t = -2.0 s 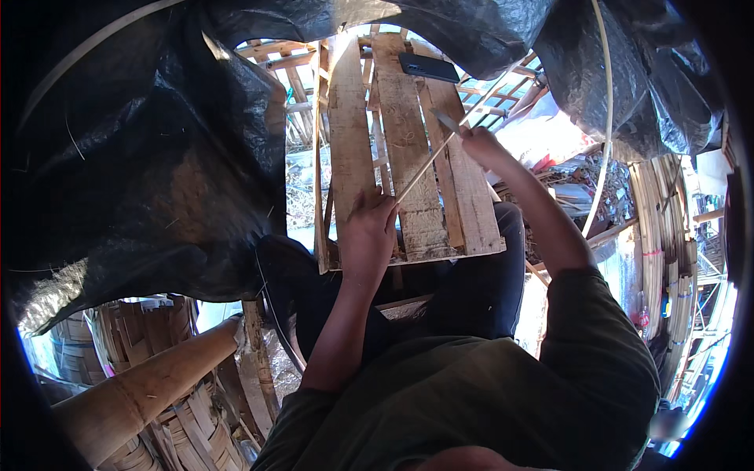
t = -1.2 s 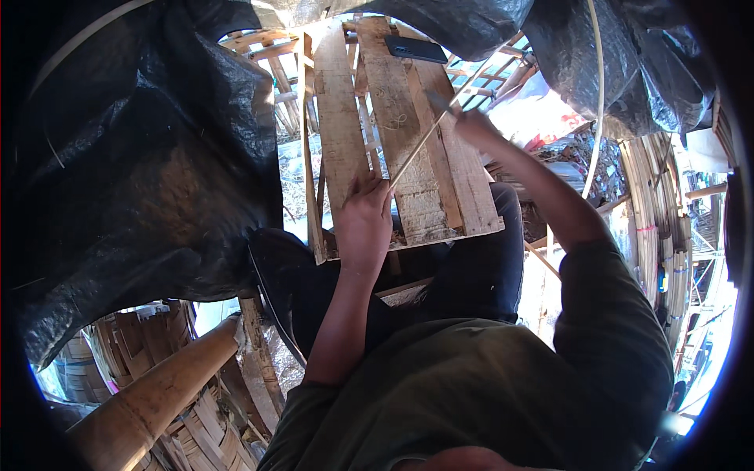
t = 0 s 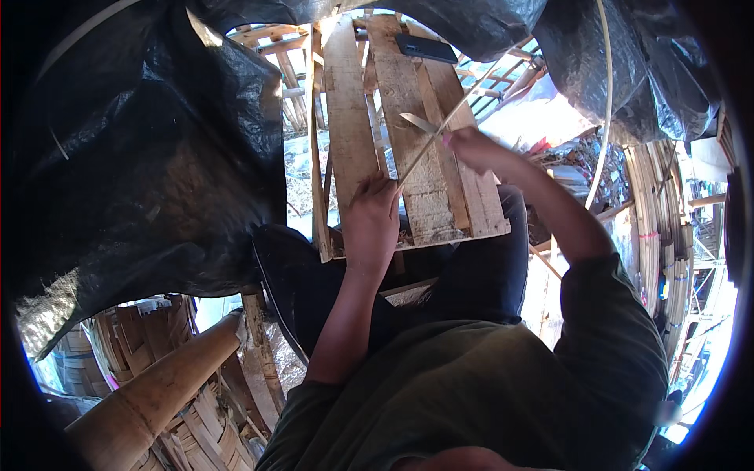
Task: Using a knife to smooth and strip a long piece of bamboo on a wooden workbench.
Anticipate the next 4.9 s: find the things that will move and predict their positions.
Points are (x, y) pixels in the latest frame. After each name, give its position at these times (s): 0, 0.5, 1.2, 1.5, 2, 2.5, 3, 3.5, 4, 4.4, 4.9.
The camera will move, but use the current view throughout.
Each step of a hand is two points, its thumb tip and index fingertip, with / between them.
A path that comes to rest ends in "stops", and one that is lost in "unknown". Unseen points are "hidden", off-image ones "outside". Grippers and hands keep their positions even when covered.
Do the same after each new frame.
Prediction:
pink-handled knife: (432, 130) (431, 133) (433, 140) (430, 139) (427, 143) (423, 146) (422, 148) (422, 149) (420, 152) (433, 152) (416, 158)
long thin bamboo strip: (455, 111) (454, 111) (452, 111) (453, 111) (453, 112) (452, 113) (452, 112) (451, 114) (448, 115) (452, 116) (446, 126)
left hand: (396, 190)/(394, 185) (396, 191)/(393, 187) (396, 187)/(391, 185) (396, 189)/(392, 188) (396, 189)/(393, 186) (395, 191)/(393, 186) (393, 190)/(393, 185) (392, 190)/(390, 188) (393, 190)/(393, 188) (390, 189)/(389, 187) (383, 200)/(385, 192)
right hand: (450, 125)/(458, 148) (448, 136)/(451, 155) (449, 137)/(459, 154) (448, 134)/(459, 154) (446, 139)/(455, 157) (442, 138)/(452, 156) (439, 144)/(450, 159) (437, 147)/(449, 168) (434, 149)/(445, 166) (437, 145)/(444, 163) (423, 165)/(439, 184)

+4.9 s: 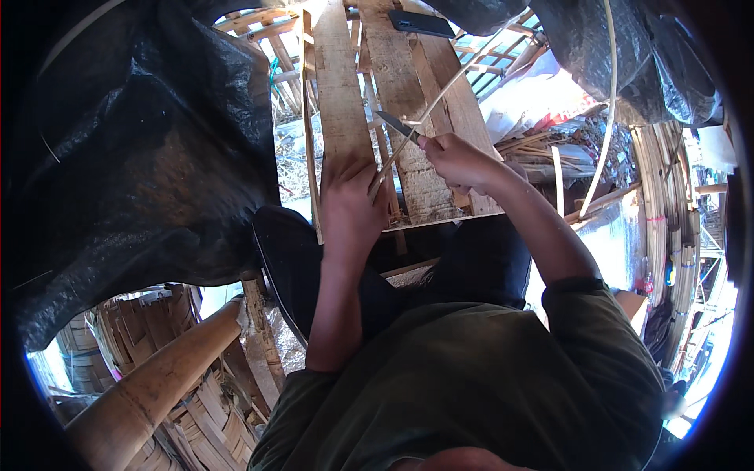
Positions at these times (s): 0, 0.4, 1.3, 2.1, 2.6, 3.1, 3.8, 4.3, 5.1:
pink-handled knife: (410, 134) (436, 112) (416, 147) (436, 132) (436, 123) (391, 127) (378, 122) (545, 55) (502, 136)
long thin bamboo strip: (438, 100) (435, 103) (432, 103) (431, 108) (428, 108) (427, 108) (435, 98) (438, 98) (452, 92)
left hand: (376, 179)/(377, 170) (370, 189)/(370, 175) (371, 188)/(370, 179) (373, 188)/(373, 180) (370, 188)/(372, 178) (367, 189)/(370, 180) (368, 186)/(373, 173) (371, 182)/(372, 174) (362, 174)/(356, 167)
right hand: (418, 141)/(435, 161) (432, 117)/(444, 132) (428, 142)/(433, 152) (439, 128)/(443, 142) (418, 148)/(429, 160) (389, 151)/(397, 157) (375, 154)/(385, 156) (537, 89)/(535, 90) (498, 149)/(495, 152)

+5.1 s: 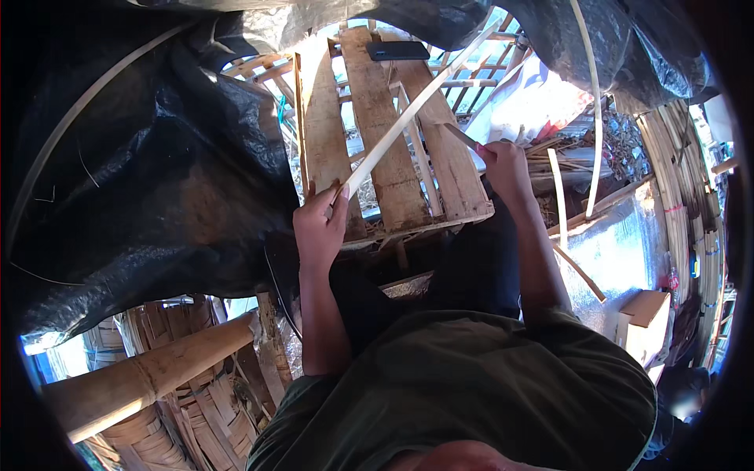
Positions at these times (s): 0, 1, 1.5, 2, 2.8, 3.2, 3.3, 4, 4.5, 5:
pink-handled knife: (471, 144) (448, 125) (456, 115) (412, 98) (404, 110) (388, 120) (388, 121) (398, 116) (388, 130) (396, 115)
left hand: (341, 192)/(338, 187) (339, 185)/(337, 179) (352, 190)/(349, 187) (356, 185)/(353, 186) (355, 182)/(350, 191) (354, 189)/(352, 181) (354, 188)/(352, 181) (353, 184)/(350, 189) stops
right hand: (469, 157)/(468, 160) (451, 130)/(453, 135) (460, 123)/(465, 122) (412, 103)/(425, 113) (400, 116)/(417, 131) (392, 125)/(402, 135) (393, 126)/(403, 136) (395, 121)/(404, 131) (390, 127)/(397, 133) (392, 130)/(401, 138)

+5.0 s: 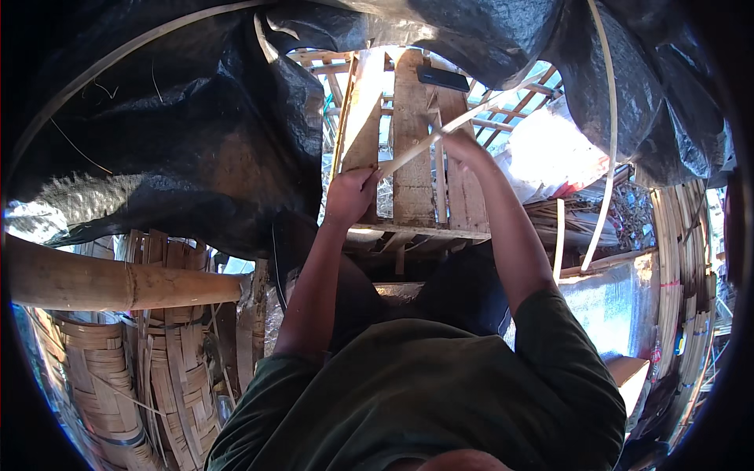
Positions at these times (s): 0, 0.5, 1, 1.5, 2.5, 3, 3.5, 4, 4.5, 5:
pink-handled knife: (437, 131) (419, 144) (465, 136) (442, 133) (437, 75) (438, 71) (437, 47) (430, 47) (424, 68) (423, 61)
long thin bamboo strip: (445, 130) (447, 131) (462, 133) (446, 130) (449, 123) (447, 124) (445, 123) (449, 122) (449, 122) (438, 133)
dark smartphone: (443, 79) (443, 79) (443, 79) (443, 79) (442, 77) (446, 80) (438, 68) (437, 71) (432, 81) (425, 78)
right hand: (430, 143)/(435, 153) (430, 140)/(434, 152) (433, 150)/(431, 159) (443, 133)/(450, 151) (449, 91)/(451, 77) (449, 91)/(448, 74) (448, 59)/(438, 62) (448, 62)/(430, 72) (431, 94)/(438, 76) (434, 72)/(438, 71)

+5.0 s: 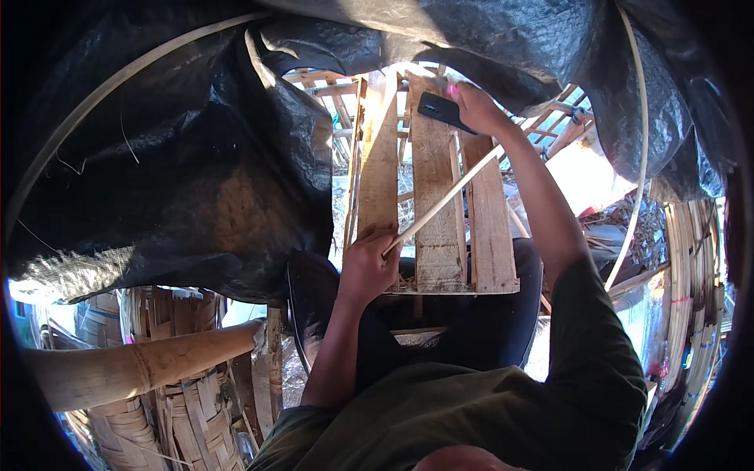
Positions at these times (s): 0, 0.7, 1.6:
pink-handled knife: (442, 86) (478, 172) (500, 185)
long thin bamboo strip: (463, 181) (469, 184) (479, 185)
left hand: (401, 240)/(399, 233) (399, 252)/(397, 247) (395, 250)/(391, 248)
right hand: (455, 100)/(458, 97) (472, 187)/(479, 207) (457, 207)/(462, 217)

